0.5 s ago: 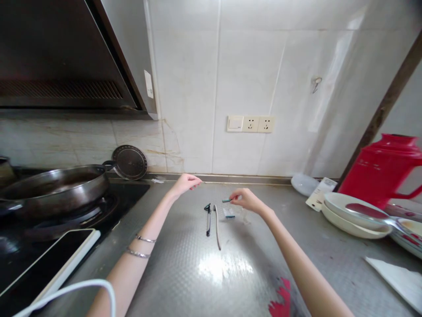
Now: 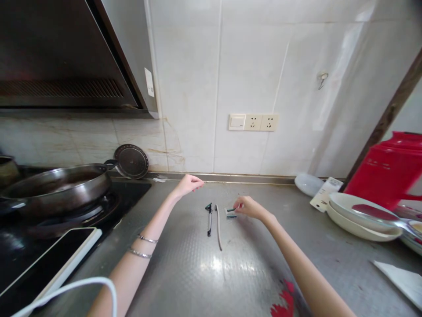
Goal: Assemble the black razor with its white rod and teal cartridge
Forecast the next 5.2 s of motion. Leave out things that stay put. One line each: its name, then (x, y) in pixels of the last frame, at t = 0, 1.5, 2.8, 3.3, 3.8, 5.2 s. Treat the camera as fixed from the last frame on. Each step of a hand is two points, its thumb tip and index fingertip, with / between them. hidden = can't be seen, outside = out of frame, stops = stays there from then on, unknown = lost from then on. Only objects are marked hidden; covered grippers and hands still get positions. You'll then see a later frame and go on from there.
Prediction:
black and silver razor: (210, 219) (210, 219) (271, 218) (273, 220) (275, 225) (275, 225)
white toothbrush-like rod: (219, 227) (219, 227) (219, 227) (219, 223) (236, 217) (289, 232)
left hand: (204, 183)/(204, 186) (206, 187)/(206, 190) (211, 224)/(207, 231) (220, 231)/(217, 232) (235, 229)/(232, 232) (230, 220)/(228, 201)
right hand: (237, 211)/(235, 211) (223, 204)/(225, 211) (273, 225)/(277, 230) (277, 230)/(279, 233) (263, 219)/(268, 232) (285, 228)/(293, 239)

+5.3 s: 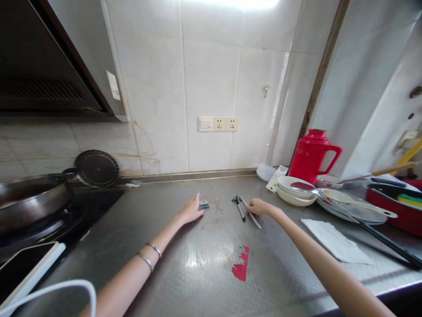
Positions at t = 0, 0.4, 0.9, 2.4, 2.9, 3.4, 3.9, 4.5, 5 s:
clear case of teal cartridges: (204, 205) (204, 204) (205, 204) (257, 205) (255, 208) stops
left hand: (203, 211)/(201, 195) (200, 209)/(201, 193) (203, 210)/(205, 193) (203, 213)/(201, 203) (172, 210)/(170, 205) (170, 210)/(168, 207) (167, 212)/(168, 210) stops
right hand: (247, 208)/(253, 216) (249, 204)/(252, 209) (248, 206)/(243, 200) (265, 210)/(254, 198) (246, 201)/(237, 197) (213, 208)/(209, 200) (219, 206)/(219, 206) stops

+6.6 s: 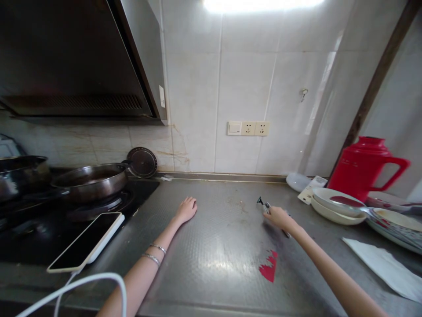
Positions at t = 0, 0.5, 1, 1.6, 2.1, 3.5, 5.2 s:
black and silver razor: hidden (233, 199) (220, 203) (210, 205) (211, 204) (212, 199) (221, 200)
white toothbrush-like rod: (283, 227) (283, 227) (283, 227) (283, 227) (277, 216) (222, 205) (224, 212)
left hand: (196, 205)/(197, 202) (217, 195)/(215, 202) (223, 201)/(218, 209) (211, 203)/(210, 205) (215, 203)/(209, 203) (215, 206)/(212, 206) (197, 203)/(195, 208)

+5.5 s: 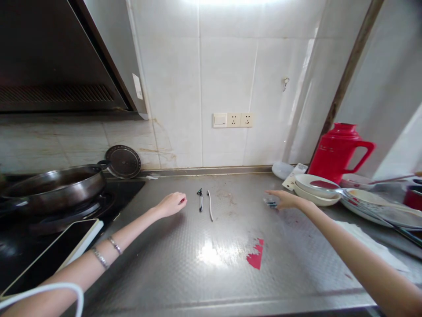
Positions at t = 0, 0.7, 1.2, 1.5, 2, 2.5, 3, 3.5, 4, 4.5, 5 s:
clear case of teal cartridges: (270, 203) (257, 196) (225, 207) (223, 208) (218, 198) stops
left hand: (186, 200)/(184, 205) (203, 206)/(202, 194) (226, 221)/(222, 200) (223, 216)/(222, 201) (220, 205)/(217, 195) (218, 205)/(216, 195) (219, 206)/(216, 193) (198, 193)/(195, 188) (179, 198)/(178, 194) stops
right hand: (280, 207)/(265, 193) (264, 202)/(252, 184) (234, 213)/(218, 192) (233, 214)/(216, 191) (241, 207)/(230, 185) (244, 209)/(234, 191) (243, 210)/(231, 192) (241, 198)/(238, 189) (243, 198)/(241, 195) stops

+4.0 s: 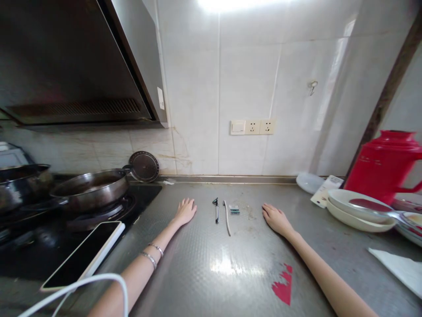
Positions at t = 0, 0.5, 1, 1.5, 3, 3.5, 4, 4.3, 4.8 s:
black and silver razor: (217, 210) (217, 210) (217, 210) (218, 207) (217, 196) (216, 199) (215, 202) (216, 192) (228, 181)
left hand: (196, 206)/(194, 201) (195, 206)/(194, 202) (196, 205)/(195, 201) (221, 213)/(216, 216) (194, 187)/(197, 194) (189, 185)/(193, 191) (189, 186)/(193, 192) (191, 185)/(194, 192) (219, 192)/(218, 186)
right hand: (265, 212)/(262, 208) (265, 212)/(262, 208) (265, 212)/(262, 208) (265, 212)/(262, 208) (216, 190)/(212, 193) unknown

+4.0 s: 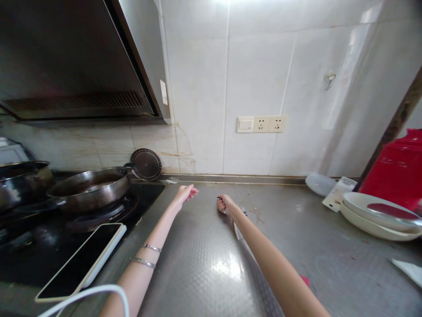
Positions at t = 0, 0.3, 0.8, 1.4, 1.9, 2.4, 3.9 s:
black and silver razor: (222, 204) (225, 195) (239, 186) (231, 184) (228, 184) (230, 185) (232, 188)
white toothbrush-like rod: (235, 226) (235, 226) (235, 226) (235, 226) (235, 226) (235, 220) (251, 183)
left hand: (193, 186)/(198, 192) (195, 185)/(199, 192) (227, 194)/(225, 187) (239, 188)/(237, 191) (236, 188)/(234, 189) (238, 192)/(235, 191) (239, 192)/(241, 194)
right hand: (215, 192)/(212, 194) (223, 187)/(218, 189) (237, 181)/(236, 180) (246, 175)/(243, 176) (232, 213)/(237, 215) (235, 215)/(234, 214) (266, 183)/(252, 179)

